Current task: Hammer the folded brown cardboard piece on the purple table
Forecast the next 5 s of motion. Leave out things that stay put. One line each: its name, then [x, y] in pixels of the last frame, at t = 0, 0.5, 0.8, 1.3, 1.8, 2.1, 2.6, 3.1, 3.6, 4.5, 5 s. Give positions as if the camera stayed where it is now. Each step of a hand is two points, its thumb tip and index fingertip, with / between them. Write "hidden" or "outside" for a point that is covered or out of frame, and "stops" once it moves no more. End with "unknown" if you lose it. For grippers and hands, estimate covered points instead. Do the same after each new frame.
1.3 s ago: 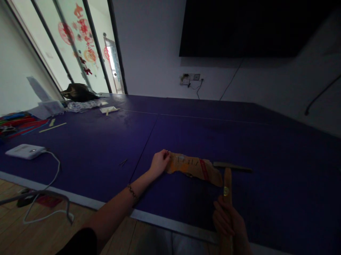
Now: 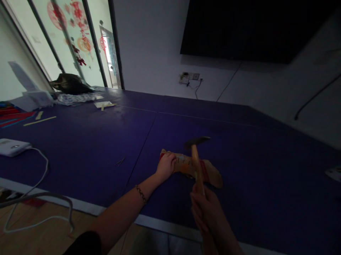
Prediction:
wooden-handled hammer: [197, 164] [182, 173] [179, 173] [228, 183] [232, 192] [231, 191] [231, 191] [230, 192] [230, 191] [186, 169] [182, 170]
small metal nail: hidden hidden hidden hidden hidden hidden hidden [161, 154] [172, 157] stops
left hand: [174, 161]/[176, 163] [173, 162]/[175, 164] [174, 162]/[175, 164] [175, 163]/[176, 157] [129, 161]/[130, 163] [124, 163]/[121, 166] [120, 165]/[119, 168] [159, 156]/[160, 156] [170, 160]/[171, 160] [170, 162]/[172, 163] [170, 163]/[171, 164]
right hand: [190, 193]/[194, 196] [179, 195]/[181, 198] [175, 196]/[178, 199] [217, 203]/[217, 208] [222, 204]/[228, 221] [221, 203]/[228, 221] [222, 203]/[228, 221] [221, 204]/[227, 221] [221, 205]/[227, 215] [179, 194]/[184, 197] [176, 192]/[180, 196]

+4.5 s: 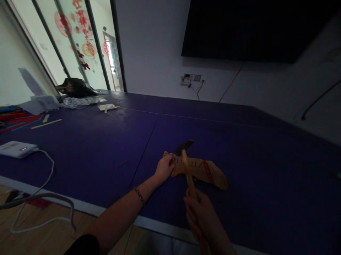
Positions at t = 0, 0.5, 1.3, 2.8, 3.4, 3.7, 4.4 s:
wooden-handled hammer: [188, 171] [185, 172] [195, 173] [231, 192] [231, 192] [227, 183] [179, 170]
small metal nail: [124, 164] [124, 164] [124, 164] [162, 155] [169, 160] stops
left hand: [172, 164]/[174, 165] [172, 165]/[173, 165] [172, 165]/[174, 165] [159, 156]/[162, 157] [167, 162]/[168, 164] stops
right hand: [182, 197]/[187, 200] [179, 194]/[183, 199] [189, 198]/[193, 203] [224, 210]/[227, 217] [224, 209]/[225, 218] [217, 206]/[216, 209] [173, 193]/[177, 195]

